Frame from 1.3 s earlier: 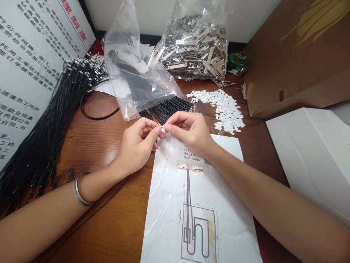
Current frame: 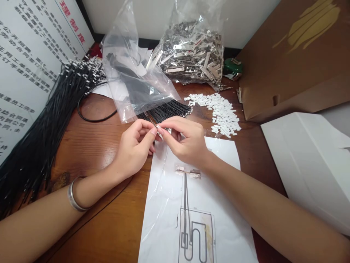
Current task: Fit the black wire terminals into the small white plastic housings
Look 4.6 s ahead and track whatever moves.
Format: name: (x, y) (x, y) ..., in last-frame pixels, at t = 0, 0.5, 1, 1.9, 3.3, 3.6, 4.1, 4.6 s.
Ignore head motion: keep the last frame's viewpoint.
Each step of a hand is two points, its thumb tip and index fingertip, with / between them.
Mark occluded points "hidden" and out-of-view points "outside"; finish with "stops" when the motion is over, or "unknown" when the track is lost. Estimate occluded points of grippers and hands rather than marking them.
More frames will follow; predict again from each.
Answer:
thin black wire with metal terminal: (114, 200) (120, 204) (118, 205) (114, 192) (105, 164) hidden hidden hidden
small white plastic housing: (158, 129) (158, 128) (158, 130) (165, 137) hidden hidden hidden hidden
left hand: (160, 129)/(155, 134) (160, 130)/(158, 137) (160, 131)/(159, 140) (164, 136)/(166, 142) (150, 120)/(156, 141) (115, 101)/(122, 128) (37, 97)/(62, 94) (104, 94)/(121, 118)
right hand: (161, 129)/(156, 132) (163, 130)/(154, 131) (162, 132)/(155, 134) (186, 104)/(182, 103) (171, 119)/(166, 103) (168, 120)/(175, 91) (165, 124)/(175, 93) (165, 127)/(162, 128)

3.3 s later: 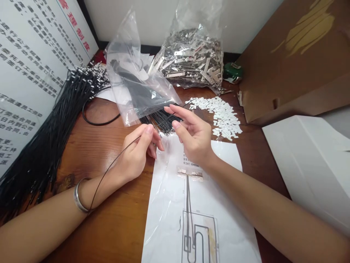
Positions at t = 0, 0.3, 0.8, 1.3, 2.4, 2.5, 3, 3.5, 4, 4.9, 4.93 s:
left hand: (153, 124)/(159, 144) (120, 106)/(126, 131) (46, 102)/(70, 99) (110, 99)/(125, 122) (70, 86)/(80, 93) (83, 93)/(86, 93) (83, 98)/(74, 83) (84, 98)/(75, 84) (89, 102)/(74, 82) (143, 122)/(145, 131) (142, 122)/(144, 132)
right hand: (173, 122)/(168, 107) (170, 123)/(177, 96) (168, 127)/(177, 98) (167, 130)/(164, 131) (161, 140)/(160, 142) (161, 141)/(160, 142) (160, 141)/(158, 143) (160, 141)/(158, 144) (160, 141)/(157, 145) (159, 139)/(158, 141) (159, 139)/(158, 141)

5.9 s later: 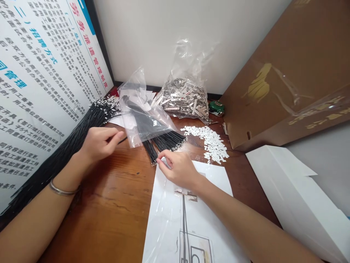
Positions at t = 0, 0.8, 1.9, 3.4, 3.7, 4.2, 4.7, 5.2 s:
right hand: (160, 160)/(159, 163) (161, 161)/(161, 162) (158, 161)/(159, 162) (162, 158)/(167, 165) (162, 160)/(166, 166) (161, 161)/(164, 167) (160, 169)/(165, 175) (161, 168)/(168, 176)

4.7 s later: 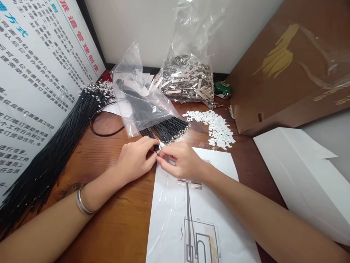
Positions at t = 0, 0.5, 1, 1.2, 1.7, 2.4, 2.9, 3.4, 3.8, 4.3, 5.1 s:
thin black wire with metal terminal: hidden hidden (160, 153) (156, 158) (161, 159) (158, 166) (165, 163) stops
right hand: (161, 157)/(167, 164) (162, 156)/(170, 165) (164, 149)/(159, 149) (160, 155)/(154, 156) (162, 158)/(155, 163) (160, 158)/(154, 160) (173, 139)/(166, 138) stops

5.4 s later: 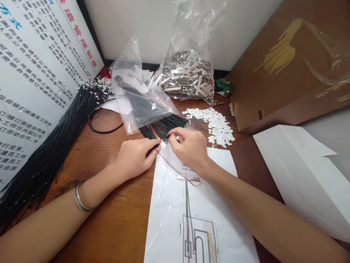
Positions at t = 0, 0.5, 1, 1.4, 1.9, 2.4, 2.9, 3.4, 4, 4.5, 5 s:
thin black wire with metal terminal: (166, 161) (161, 164) (156, 173) (151, 182) (166, 178) (182, 129) (182, 129) (175, 132) (180, 132) (165, 146) (161, 160)
left hand: (158, 149)/(160, 143) (152, 146)/(158, 145) (155, 146)/(159, 143) (157, 146)/(159, 146) (154, 147)/(160, 141) (155, 143)/(158, 138) (157, 144)/(158, 144) (159, 147)/(157, 150) (168, 168)/(156, 173) (164, 161)/(149, 171) (162, 162)/(149, 172)
right hand: (173, 136)/(168, 137) (161, 149)/(153, 148) (157, 169)/(152, 175) (154, 166)/(148, 171) (158, 155)/(152, 157) (184, 125)/(175, 131) (175, 128)/(168, 140) (171, 130)/(171, 141) (186, 119)/(182, 130) (159, 150)/(161, 149) (163, 145)/(168, 155)

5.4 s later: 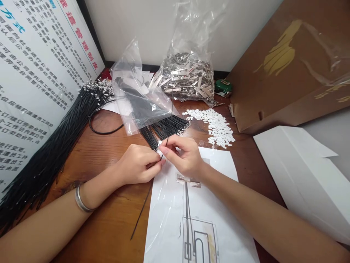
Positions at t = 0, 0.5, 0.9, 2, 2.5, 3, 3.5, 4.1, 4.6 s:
thin black wire with metal terminal: (156, 172) (153, 181) (149, 198) (146, 205) (142, 205) (142, 205) (142, 206) (129, 206) (129, 207)
left hand: (162, 161)/(151, 171) (161, 160)/(153, 169) (161, 157)/(150, 166) (161, 155)/(153, 163) (161, 156)/(152, 164) (161, 158)/(153, 166) (160, 156)/(151, 165) (161, 146)/(161, 157) (163, 145)/(161, 156)
right hand: (161, 147)/(164, 152) (163, 144)/(156, 147) (160, 148)/(153, 157) (163, 140)/(158, 144) (164, 140)/(161, 147) (163, 142)/(159, 148) (165, 138)/(160, 145) (161, 143)/(151, 143) (162, 148)/(148, 138)

